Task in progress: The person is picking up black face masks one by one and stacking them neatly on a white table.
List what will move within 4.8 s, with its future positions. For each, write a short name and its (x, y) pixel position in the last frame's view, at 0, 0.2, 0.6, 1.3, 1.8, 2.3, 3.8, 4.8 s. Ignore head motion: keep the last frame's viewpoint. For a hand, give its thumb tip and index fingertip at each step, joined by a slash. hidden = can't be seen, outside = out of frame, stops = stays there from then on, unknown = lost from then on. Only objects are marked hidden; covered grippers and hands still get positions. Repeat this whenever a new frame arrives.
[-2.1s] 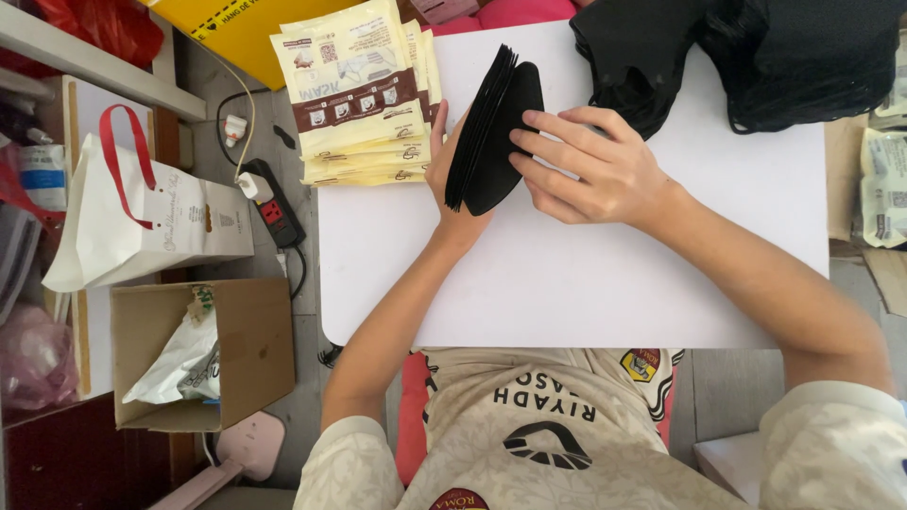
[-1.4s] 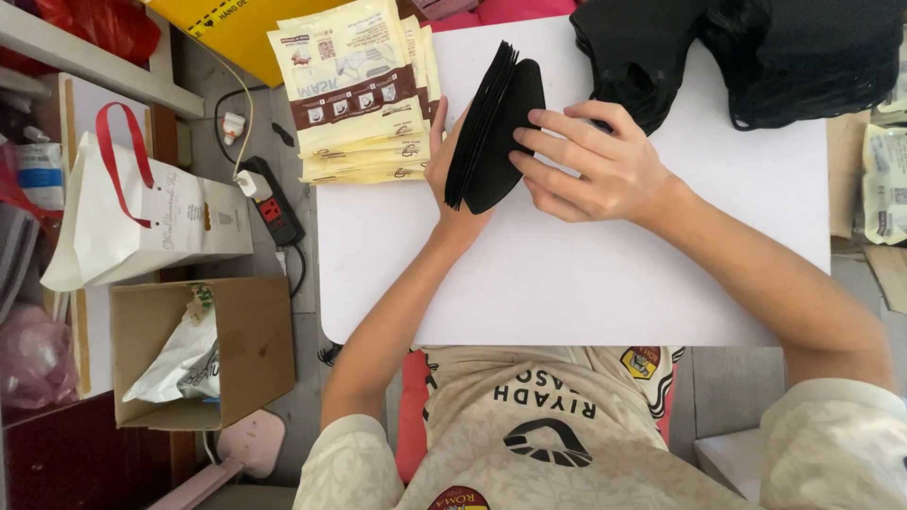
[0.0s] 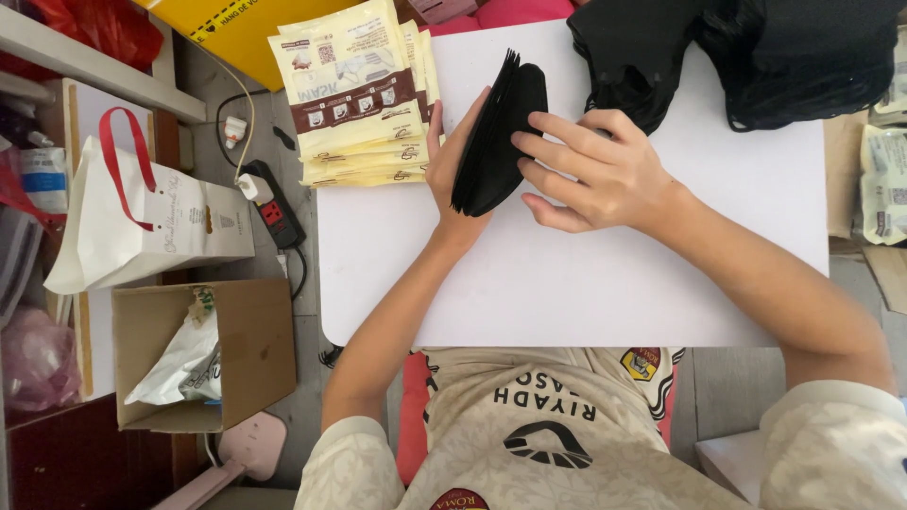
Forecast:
stack of black face masks: (495, 133) (498, 135) (501, 135) (500, 134) (500, 134) (513, 163) (532, 165) (524, 147)
left hand: (500, 135)/(498, 108) (502, 138)/(499, 108) (499, 140)/(498, 108) (501, 138)/(493, 104) (499, 137)/(492, 103) (529, 167)/(536, 140) (528, 141)/(535, 103) (509, 127)/(510, 91)
right hand: (522, 191)/(527, 167) (523, 190)/(512, 161) (521, 191)/(495, 158) (523, 192)/(502, 157) (527, 194)/(514, 161) (522, 175)/(533, 130) (539, 110)/(556, 88) (640, 52)/outside

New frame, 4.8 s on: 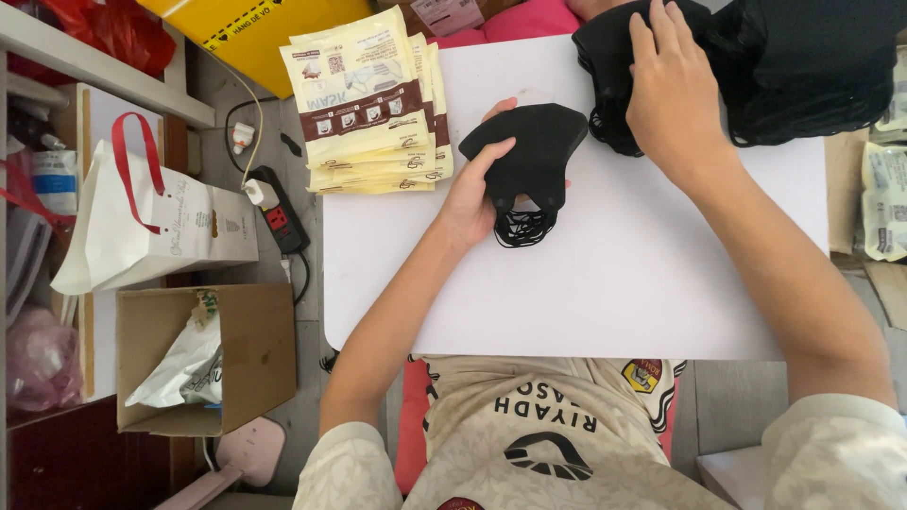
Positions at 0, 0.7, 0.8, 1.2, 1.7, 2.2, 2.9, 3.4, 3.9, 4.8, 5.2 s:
stack of black face masks: (529, 159) (529, 159) (529, 159) (529, 159) (528, 159) (526, 156) (521, 154) (514, 182) (530, 144) (520, 175) (520, 176)
black face mask: (619, 50) (619, 50) (619, 50) (620, 48) (622, 44) (627, 43) hidden (545, 171) (517, 231) (516, 172) (516, 173)
left hand: (514, 139)/(515, 103) (515, 141)/(517, 105) (516, 141)/(517, 106) (515, 141)/(516, 106) (514, 140)/(515, 105) (510, 138)/(511, 105) (504, 134)/(505, 102) (502, 137)/(505, 102) (512, 141)/(514, 107) (490, 127)/(527, 111) (461, 119)/(527, 112)
right hand: (643, 68)/(639, 18) (635, 74)/(641, 2) (633, 73)/outside (630, 75)/outside (639, 70)/(641, 35) (671, 41)/(651, 26) (686, 30)/(709, 33) (617, 151)/(615, 143) (567, 192)/(560, 186) (565, 139)/(569, 130) (567, 141)/(570, 129)

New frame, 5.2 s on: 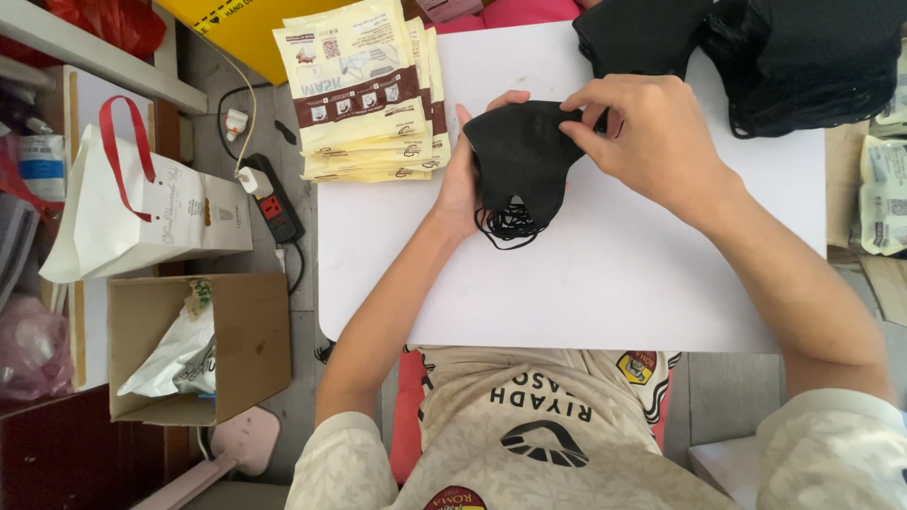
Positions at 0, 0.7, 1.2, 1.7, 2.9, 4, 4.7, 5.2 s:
stack of black face masks: (520, 164) (521, 158) (525, 158) (530, 156) (524, 139) stops
black face mask: (522, 153) (524, 147) (525, 150) (530, 146) (525, 131) stops
black face mask: (641, 35) (641, 35) (641, 35) (641, 35) (641, 35) (615, 38) (619, 34) (623, 30)
left hand: (460, 104)/(528, 98) (503, 121)/(520, 100) (511, 130)/(520, 103) (519, 128)/(525, 82) (509, 118)/(511, 75) stops
right hand: (568, 128)/(571, 117) (566, 122)/(576, 96) (556, 138)/(566, 110) (557, 132)/(565, 105) (645, 51)/(630, 25) (640, 64)/outside (648, 64)/(649, 26) (658, 58)/(642, 31)

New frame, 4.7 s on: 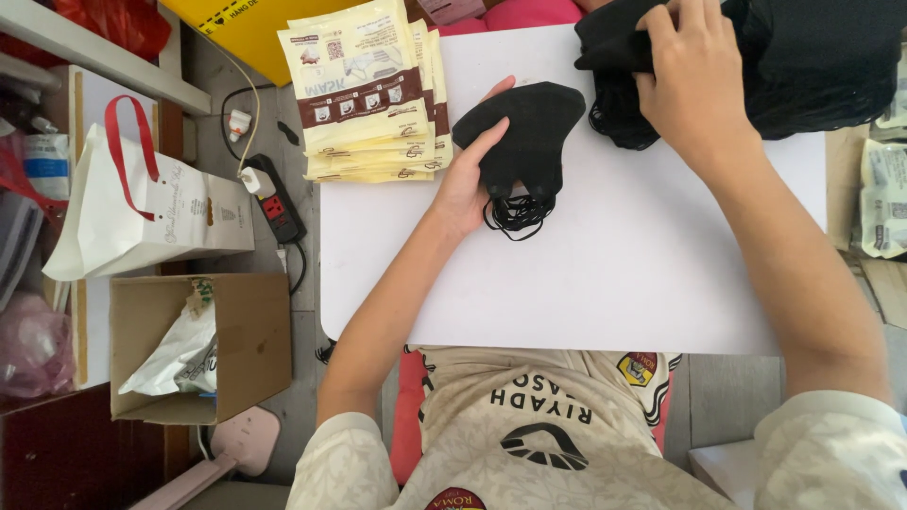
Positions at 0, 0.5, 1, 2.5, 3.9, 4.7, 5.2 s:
stack of black face masks: (524, 142) (525, 141) (523, 141) (525, 166) (524, 150) (534, 151) (527, 139)
black face mask: (621, 37) (625, 33) (640, 57) (527, 156) (527, 139) (537, 140) (533, 129)
left hand: (509, 120)/(514, 80) (509, 119)/(511, 79) (508, 119)/(504, 77) (451, 108)/(530, 103) (506, 121)/(510, 95) (522, 129)/(528, 82) (511, 120)/(514, 75)
right hand: (649, 68)/(651, 30) (660, 61)/(644, 34) (700, 10)/(693, 11) (556, 125)/(550, 107) (572, 124)/(582, 116) (567, 124)/(581, 121) (653, 52)/(636, 14)

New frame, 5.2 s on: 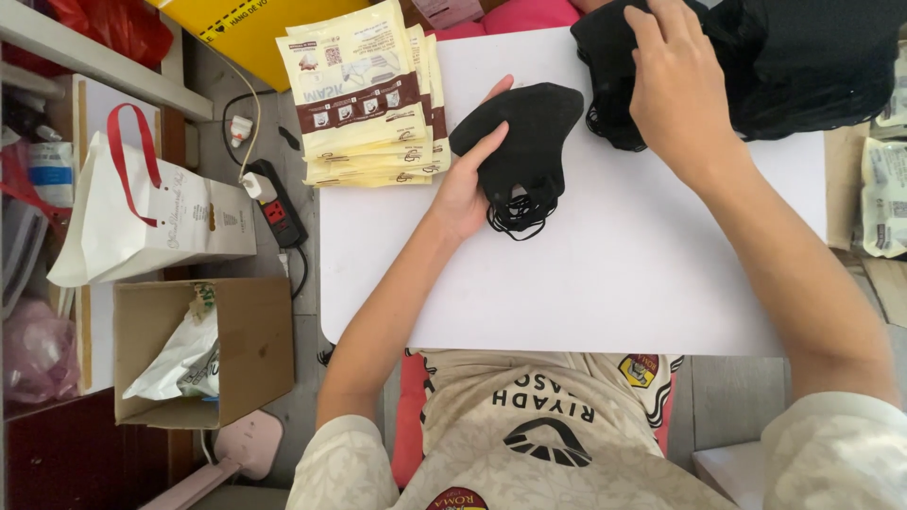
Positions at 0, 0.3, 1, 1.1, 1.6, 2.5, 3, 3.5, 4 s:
stack of black face masks: (524, 143) (522, 144) (519, 143) (520, 143) (519, 142) (511, 121) (519, 153) stops
black face mask: (526, 135) (524, 135) (521, 134) (521, 134) (521, 134) (514, 113) hidden hidden hidden
black face mask: (612, 45) (612, 45) (607, 44) (608, 44) (613, 40) (522, 180) (514, 154) (509, 163) (512, 147)
left hand: (508, 124)/(510, 79) (508, 123)/(512, 80) (504, 122)/(508, 79) (504, 121)/(509, 79) (502, 120)/(500, 78) (503, 124)/(512, 87) (492, 115)/(516, 86) (479, 110)/(519, 88) (442, 101)/(519, 85)
right hand: (649, 54)/(632, 17) (658, 55)/(642, 4) (645, 66)/outside (646, 65)/outside (639, 57)/(659, 35) (561, 143)/(557, 153) (553, 133)/(555, 112) (548, 139)/(553, 120) (554, 124)/(562, 101)

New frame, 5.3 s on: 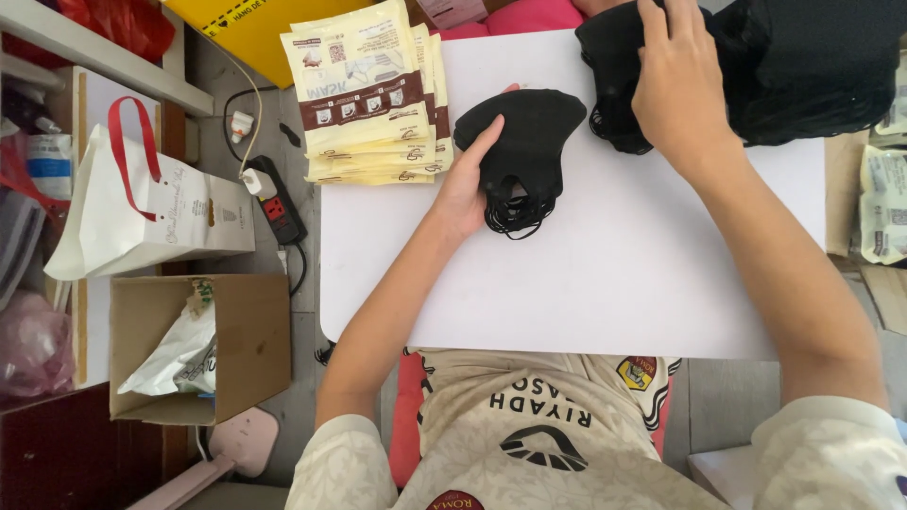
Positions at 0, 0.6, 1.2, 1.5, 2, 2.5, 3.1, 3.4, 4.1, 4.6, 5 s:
stack of black face masks: (524, 147) (525, 148) (525, 148) (522, 146) (510, 154) (511, 127) (521, 170) (529, 169) (528, 155) (535, 155) (535, 155)
black face mask: (526, 137) (526, 138) (527, 138) (523, 136) (506, 132) (509, 120) hidden hidden hidden hidden hidden
black face mask: (615, 47) (615, 47) (635, 41) (645, 36) hidden (531, 186) (528, 166) (537, 159) (528, 149) stops
left hand: (504, 115)/(517, 87) (504, 116)/(516, 88) (505, 117)/(516, 88) (502, 115)/(510, 83) (506, 116)/(509, 81) (513, 126)/(523, 88) (497, 127)/(529, 109) (482, 119)/(536, 106) (502, 116)/(518, 93) (514, 118)/(525, 98) (516, 121)/(519, 97)
right hand: (656, 59)/outside (640, 63)/(649, 4) (646, 64)/(661, 23) (631, 44)/(676, 4) (603, 112)/(599, 79) (525, 184)/(535, 134) (521, 150)/(521, 103) (525, 151)/(526, 99) (544, 134)/(559, 85) (551, 131)/(565, 106) (551, 131)/(568, 107)

